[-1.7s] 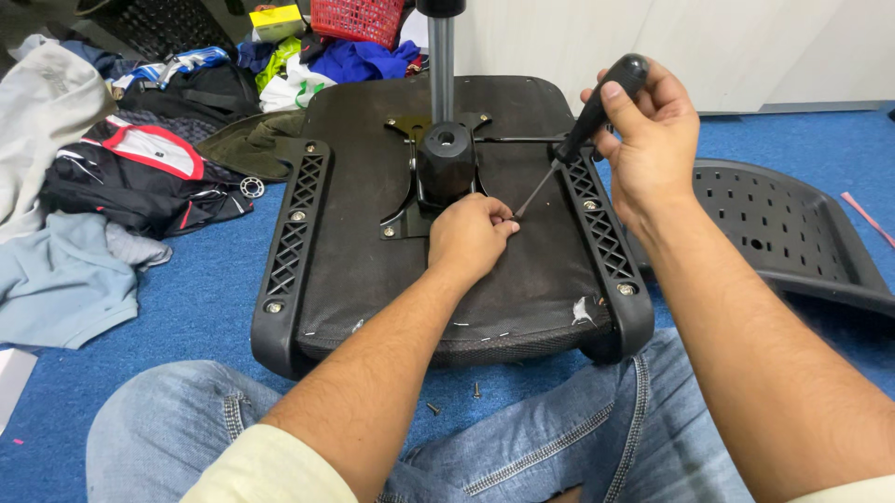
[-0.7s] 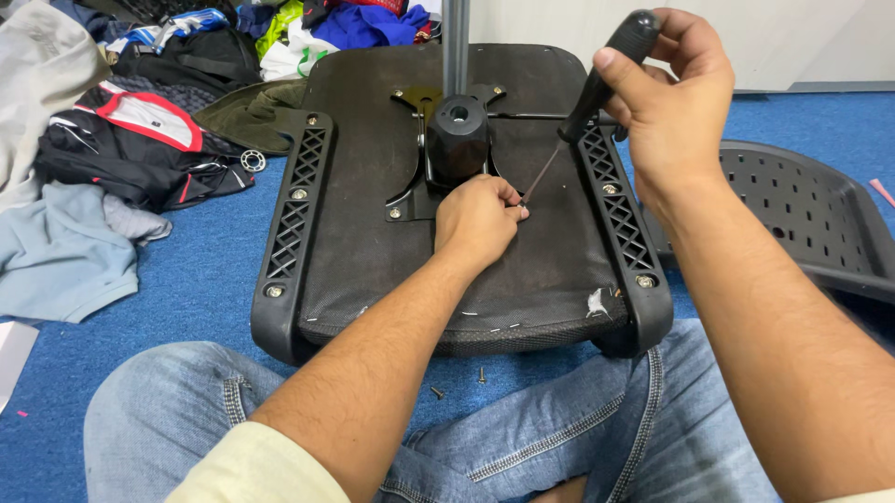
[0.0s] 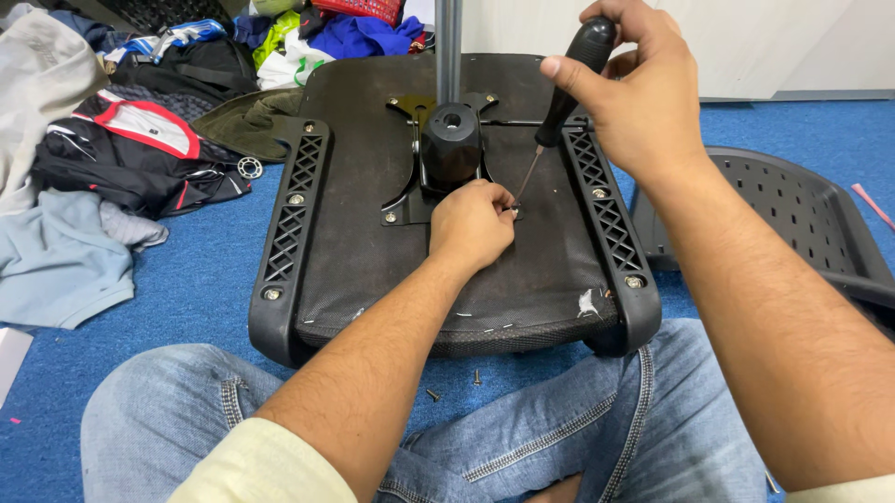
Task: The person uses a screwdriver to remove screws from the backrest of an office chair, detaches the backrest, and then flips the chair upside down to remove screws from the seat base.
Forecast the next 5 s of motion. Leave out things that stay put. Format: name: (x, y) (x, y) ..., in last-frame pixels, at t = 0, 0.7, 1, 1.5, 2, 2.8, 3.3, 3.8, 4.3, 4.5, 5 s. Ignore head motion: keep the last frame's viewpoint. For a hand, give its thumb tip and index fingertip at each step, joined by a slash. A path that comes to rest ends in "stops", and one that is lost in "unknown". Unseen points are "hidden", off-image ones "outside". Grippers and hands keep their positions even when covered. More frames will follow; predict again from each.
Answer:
black-handled flathead screwdriver: (559, 112) (557, 113) (554, 114) (558, 110) (566, 111) (575, 114) (581, 114) (580, 118) (557, 110) (532, 118) (541, 115)
right hand: (548, 62)/(581, 20) (552, 73)/(570, 27) (562, 66)/(566, 18) (567, 59)/(571, 12) (576, 65)/(595, 5) (605, 66)/(619, 13) (610, 63)/(625, 15) (593, 65)/(622, 29) (556, 60)/(585, 26) (531, 86)/(521, 26) (538, 85)/(557, 36)

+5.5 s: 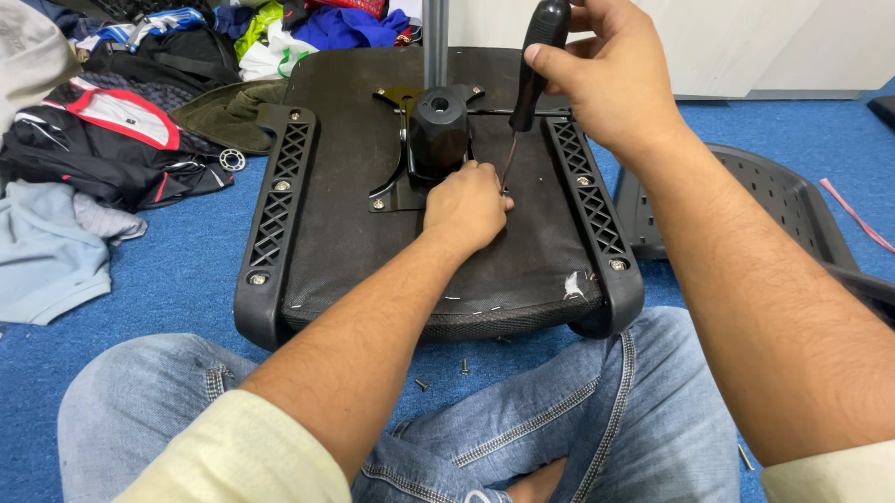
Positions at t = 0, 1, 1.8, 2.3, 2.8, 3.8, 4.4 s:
black-handled flathead screwdriver: (527, 98) (625, 116) (590, 235) (597, 154) (588, 136) (568, 101) (566, 103)
right hand: (535, 54)/(543, 10) outside/(609, 14) (553, 169)/(557, 176) (614, 62)/(611, 70) (626, 32)/(627, 66) (570, 63)/(600, 42) (583, 37)/(593, 38)

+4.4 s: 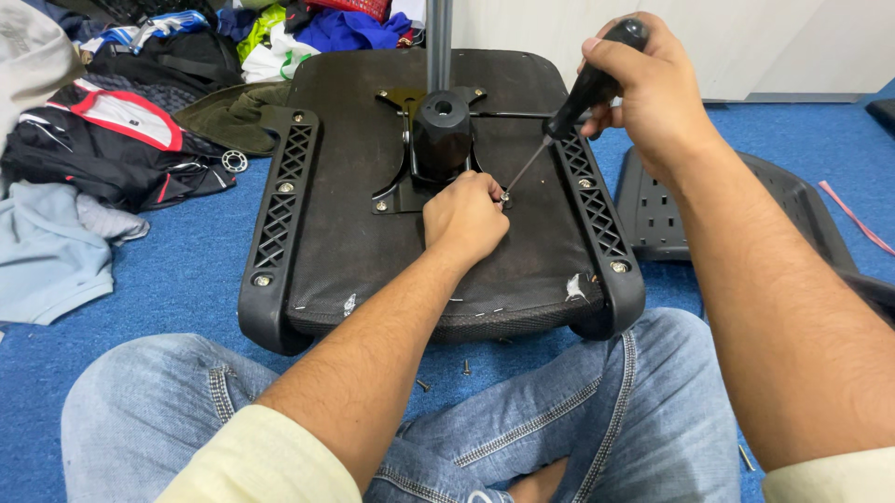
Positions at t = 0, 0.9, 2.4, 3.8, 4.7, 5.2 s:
left hand: (496, 205)/(497, 202) (515, 199)/(497, 196) (505, 207)/(500, 196) (507, 194)/(500, 193) stops
right hand: (590, 44)/(600, 45) (565, 48)/(599, 21) (586, 63)/(596, 7) (571, 48)/(615, 39) (569, 40)/(609, 32) (548, 41)/(603, 20)

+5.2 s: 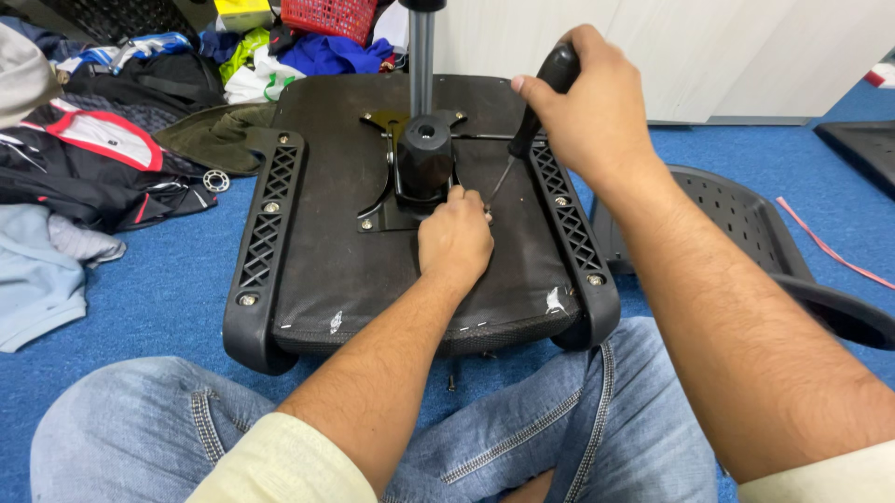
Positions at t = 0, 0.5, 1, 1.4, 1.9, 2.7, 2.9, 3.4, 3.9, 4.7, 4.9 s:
black-handled flathead screwdriver: (527, 130) (538, 130) (527, 131) (590, 161) (529, 253) (521, 261) stops
left hand: (486, 217)/(475, 213) (490, 221)/(474, 213) (492, 214)/(471, 212) (493, 208)/(473, 220) (504, 221)/(478, 218) (481, 178)/(479, 220) (480, 179)/(476, 222) (464, 229)/(474, 214) (458, 231)/(459, 228) stops
right hand: (515, 78)/(561, 60) (537, 87)/(572, 51) (533, 89)/(557, 51) (612, 74)/(624, 68) (516, 211)/(545, 190) (489, 213)/(496, 207) (489, 209)/(498, 209) (489, 215)/(482, 210) (475, 218)/(484, 211) (479, 221)/(482, 213) (482, 222)/(480, 211)

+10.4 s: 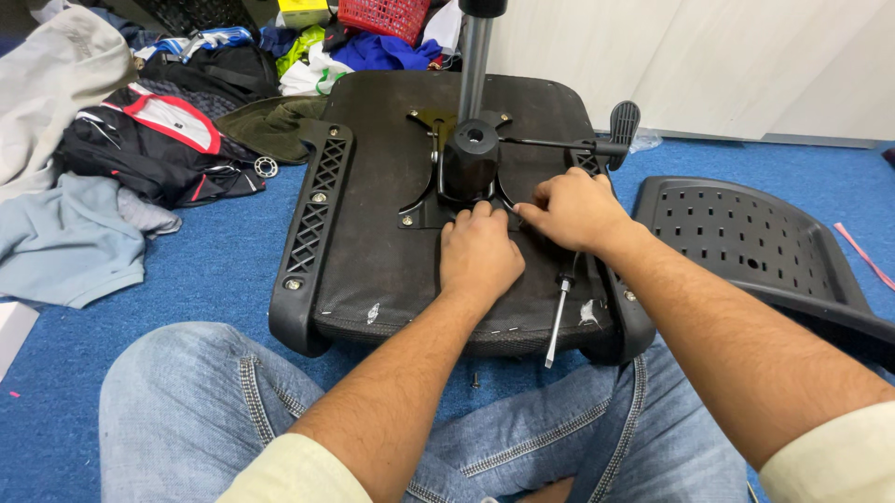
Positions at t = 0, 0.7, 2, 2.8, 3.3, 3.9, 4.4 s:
black-handled flathead screwdriver: (568, 274) (568, 274) (568, 274) (564, 280) (519, 266) (437, 182) (431, 161)
small metal screw: (513, 210) (525, 223) (654, 250) hidden hidden hidden hidden
left hand: (504, 242)/(499, 231) (506, 244)/(499, 232) (570, 232)/(565, 221) (598, 239)/(578, 224) (530, 207)/(517, 197) (389, 239)/(385, 219) (402, 248)/(393, 222)
right hand: (525, 215)/(542, 212) (535, 232)/(524, 216) (667, 234)/(668, 239) (679, 269)/(692, 276) (517, 243)/(528, 228) (425, 151)/(451, 116) (421, 118)/(448, 96)

